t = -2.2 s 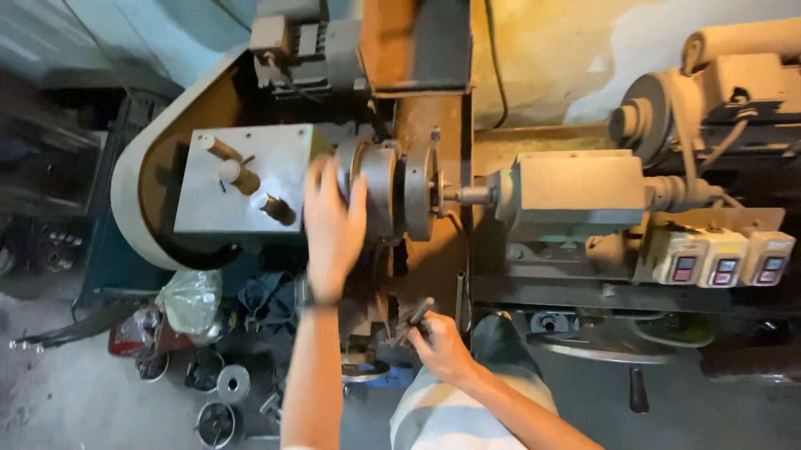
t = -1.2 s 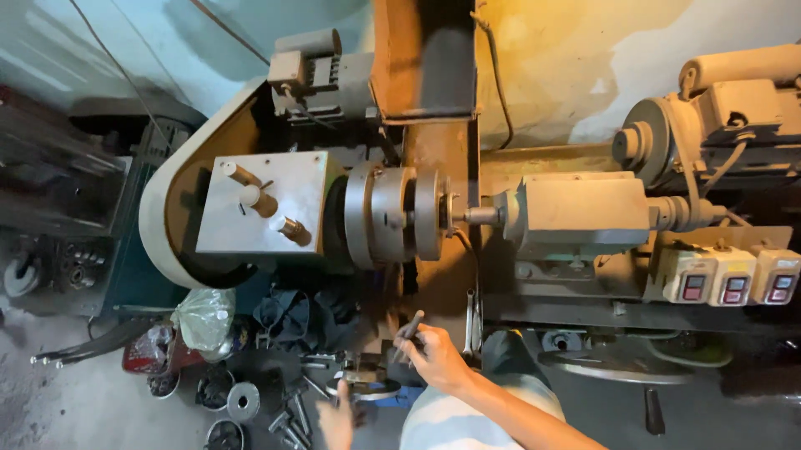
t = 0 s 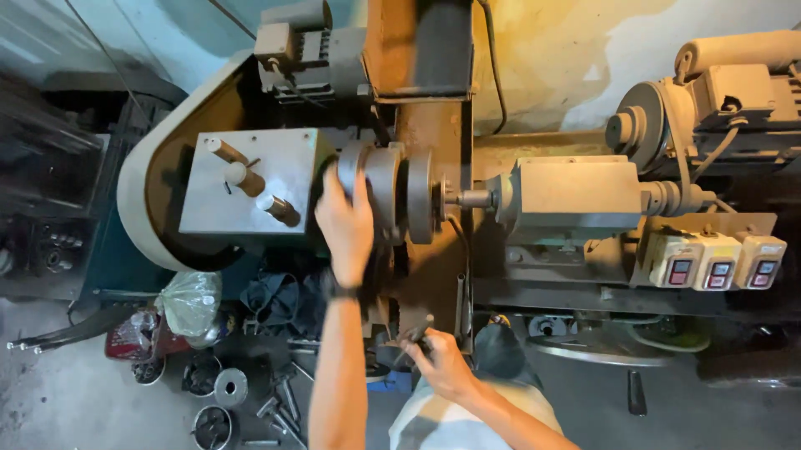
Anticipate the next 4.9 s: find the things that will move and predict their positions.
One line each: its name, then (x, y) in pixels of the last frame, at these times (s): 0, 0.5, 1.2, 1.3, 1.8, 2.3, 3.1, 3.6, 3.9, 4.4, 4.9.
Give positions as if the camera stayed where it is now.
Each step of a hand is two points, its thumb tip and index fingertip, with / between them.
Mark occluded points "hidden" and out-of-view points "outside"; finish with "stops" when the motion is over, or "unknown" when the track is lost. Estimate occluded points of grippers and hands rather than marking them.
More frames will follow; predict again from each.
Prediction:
metal T-handle chuck key: (416, 337) (391, 335) (395, 330) (398, 329) (413, 332) (403, 329) (414, 311) (418, 324) (420, 327) (420, 321) (399, 348)
round steel lathe chuck: (384, 194) (372, 205) (372, 205) (372, 205) (387, 190) (370, 204) (370, 204) (393, 195) (383, 186) (380, 196) (380, 196)
left hand: (361, 178)/(339, 165) (325, 385)/(309, 405) (317, 329)/(314, 316) (344, 250)/(339, 233) (366, 186)/(342, 164) (321, 379)/(310, 395) (333, 345)/(320, 358) (365, 138)/(359, 150) (359, 160)/(338, 147) (323, 358)/(305, 353) (340, 382)/(325, 390)
right hand: (408, 348)/(405, 345) (387, 347)/(383, 347) (391, 340)/(387, 339) (395, 341)/(391, 340) (408, 343)/(405, 344) (398, 344)/(392, 340) (409, 316)/(409, 311) (412, 336)/(409, 334) (412, 338)/(409, 336) (413, 333)/(409, 334) (388, 355)/(398, 375)

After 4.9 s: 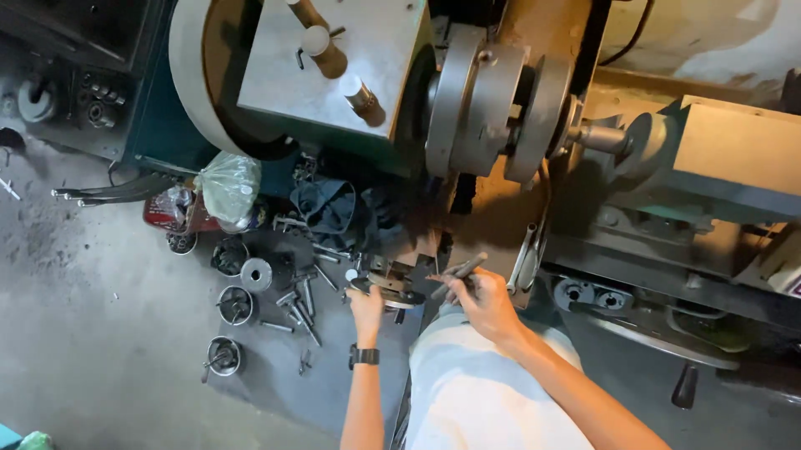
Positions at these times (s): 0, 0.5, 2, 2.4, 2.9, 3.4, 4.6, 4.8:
metal T-handle chuck key: (458, 275) (463, 248) (484, 263) (727, 169) (607, 4) (585, 17) (510, 250) (506, 265)
round steel lathe chuck: (491, 110) (491, 110) (484, 104) (479, 95) (473, 119) (479, 110) (473, 96) (480, 100)
left hand: (374, 287)/(357, 290) (364, 241)/(351, 230) (478, 53)/(445, 20) (446, 153)/(408, 126) (467, 39)/(451, 62) (483, 31)/(453, 51) (469, 18)/(439, 19) (453, 116)/(425, 82)
right hand: (445, 279)/(451, 300) (456, 259)/(452, 256) (474, 271)/(471, 272) (704, 151)/(677, 162) (592, 4)/(589, 32) (578, 20)/(575, 47) (501, 258)/(495, 256) (499, 274)/(494, 272)

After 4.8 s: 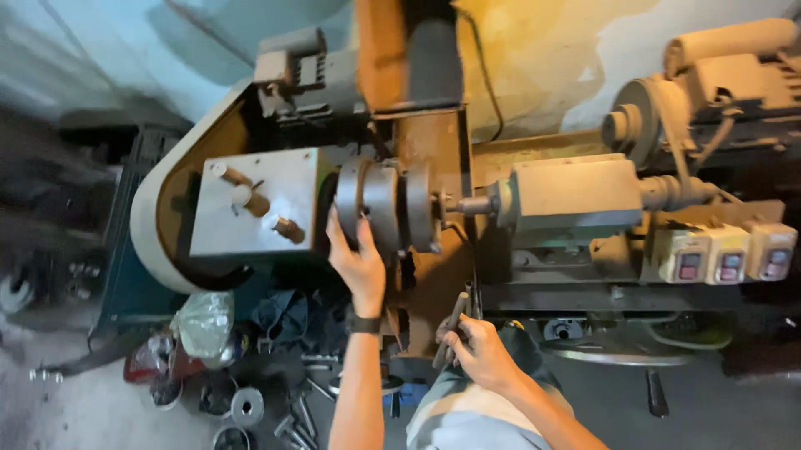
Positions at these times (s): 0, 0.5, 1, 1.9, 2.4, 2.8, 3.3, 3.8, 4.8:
metal T-handle chuck key: (451, 329) (407, 340) (408, 339) (455, 321) (445, 323) (459, 318) (487, 157) (442, 136) (469, 289)
left hand: (364, 223)/(338, 206) (307, 394)/(292, 408) (336, 392)/(323, 400) (365, 164)/(350, 175) (374, 275)/(341, 258) (363, 193)/(341, 178) (369, 163)/(355, 161) (374, 162)/(359, 177) (361, 204)/(346, 187)
right hand: (446, 338)/(442, 338) (392, 350)/(405, 361) (393, 345)/(408, 363) (449, 334)/(442, 333) (437, 337)/(432, 335) (449, 326)/(445, 323) (490, 136)/(488, 153) (440, 139)/(445, 154) (463, 298)/(460, 299)

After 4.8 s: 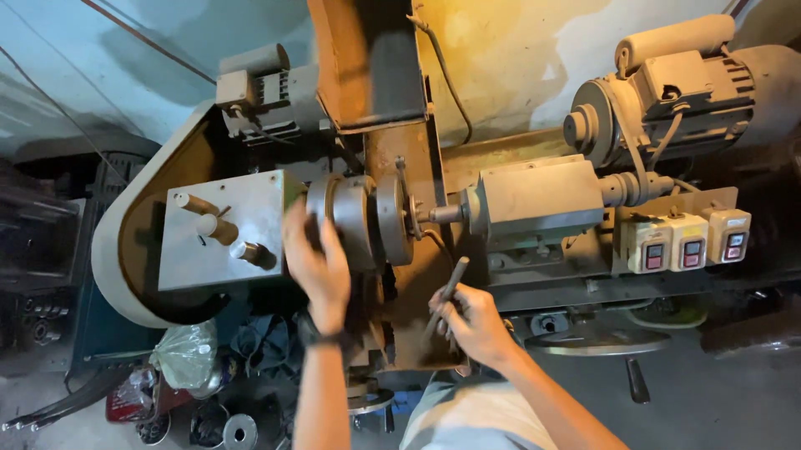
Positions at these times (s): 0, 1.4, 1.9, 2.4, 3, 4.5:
metal T-handle chuck key: (444, 299) (370, 351) (388, 342) (406, 341) (388, 344) (408, 321)
round steel lathe chuck: (357, 222) (353, 225) (353, 225) (353, 223) (357, 225) (360, 204)
left hand: (325, 222)/(307, 206) (333, 408)/(314, 417) (326, 273)/(309, 251) (328, 225)/(301, 208) (329, 405)/(349, 429) (334, 202)/(309, 184)
right hand: (439, 309)/(436, 309) (358, 360)/(372, 375) (385, 359)/(385, 359) (398, 353)/(398, 353) (384, 359)/(380, 358) (405, 335)/(401, 334)

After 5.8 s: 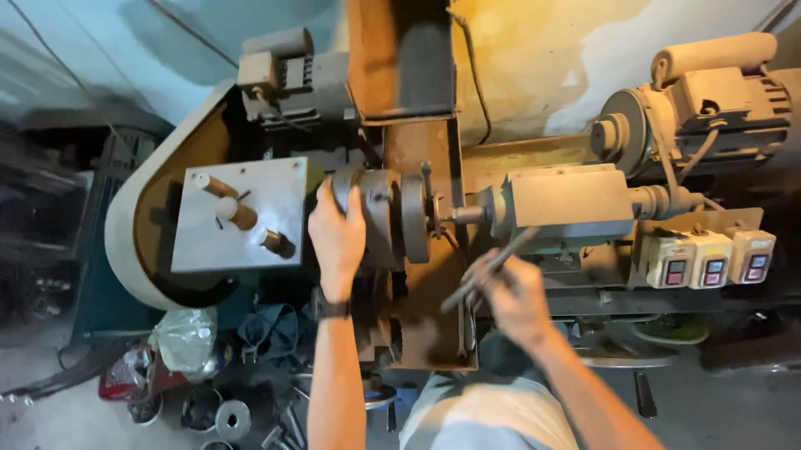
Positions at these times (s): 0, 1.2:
metal T-handle chuck key: (489, 269) (429, 147)
right hand: (473, 272)/(473, 279) (423, 153)/(434, 165)

